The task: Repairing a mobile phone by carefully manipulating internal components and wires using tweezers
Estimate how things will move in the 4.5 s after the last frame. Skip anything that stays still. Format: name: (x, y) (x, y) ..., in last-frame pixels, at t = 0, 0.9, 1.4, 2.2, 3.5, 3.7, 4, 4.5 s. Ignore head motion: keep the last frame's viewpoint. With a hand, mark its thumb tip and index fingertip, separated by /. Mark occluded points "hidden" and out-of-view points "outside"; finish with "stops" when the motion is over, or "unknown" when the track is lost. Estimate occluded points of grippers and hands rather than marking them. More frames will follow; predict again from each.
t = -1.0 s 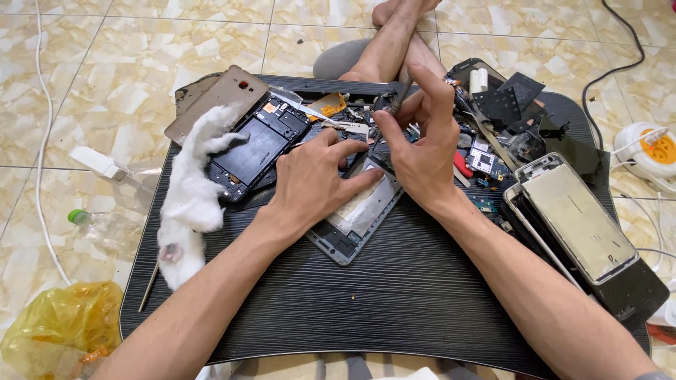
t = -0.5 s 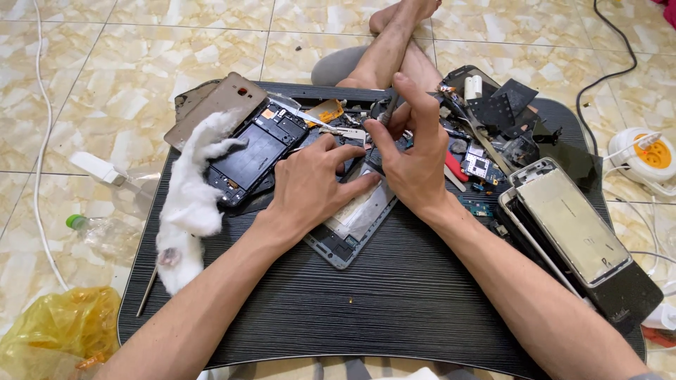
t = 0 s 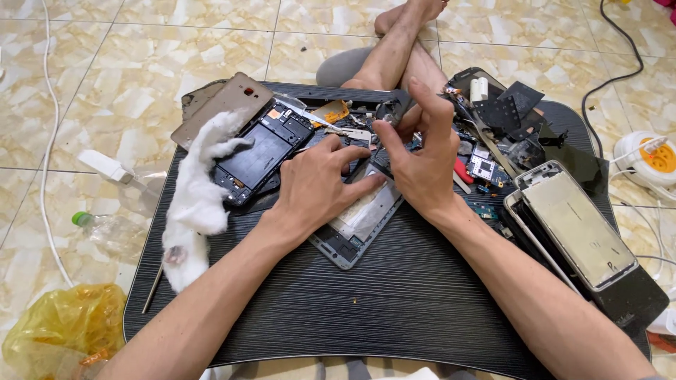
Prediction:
right hand: (379, 122)/(416, 81) (374, 125)/(394, 83) (379, 125)/(406, 84) (380, 127)/(397, 82) (393, 124)/(414, 84) (390, 123)/(417, 85) (387, 126)/(407, 79) (384, 124)/(407, 84)

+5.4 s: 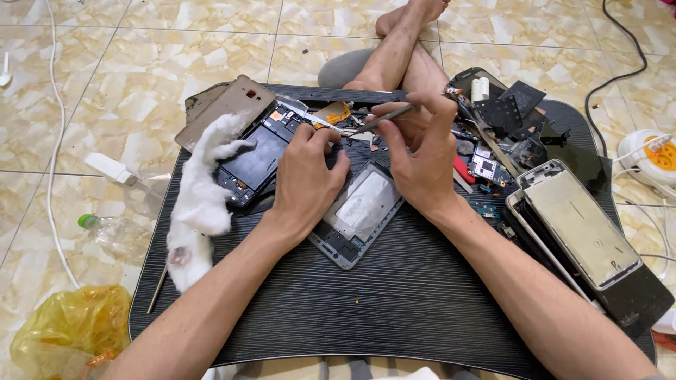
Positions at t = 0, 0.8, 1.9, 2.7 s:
thin metal screwdriver: (380, 119) (380, 122) (384, 119) (412, 109)
left hand: (342, 152)/(339, 139) (348, 147)/(343, 142) (334, 141)/(334, 141) (350, 135)/(341, 137)
right hand: (385, 121)/(412, 95) (384, 123)/(405, 97) (388, 120)/(413, 93) (412, 105)/(444, 86)

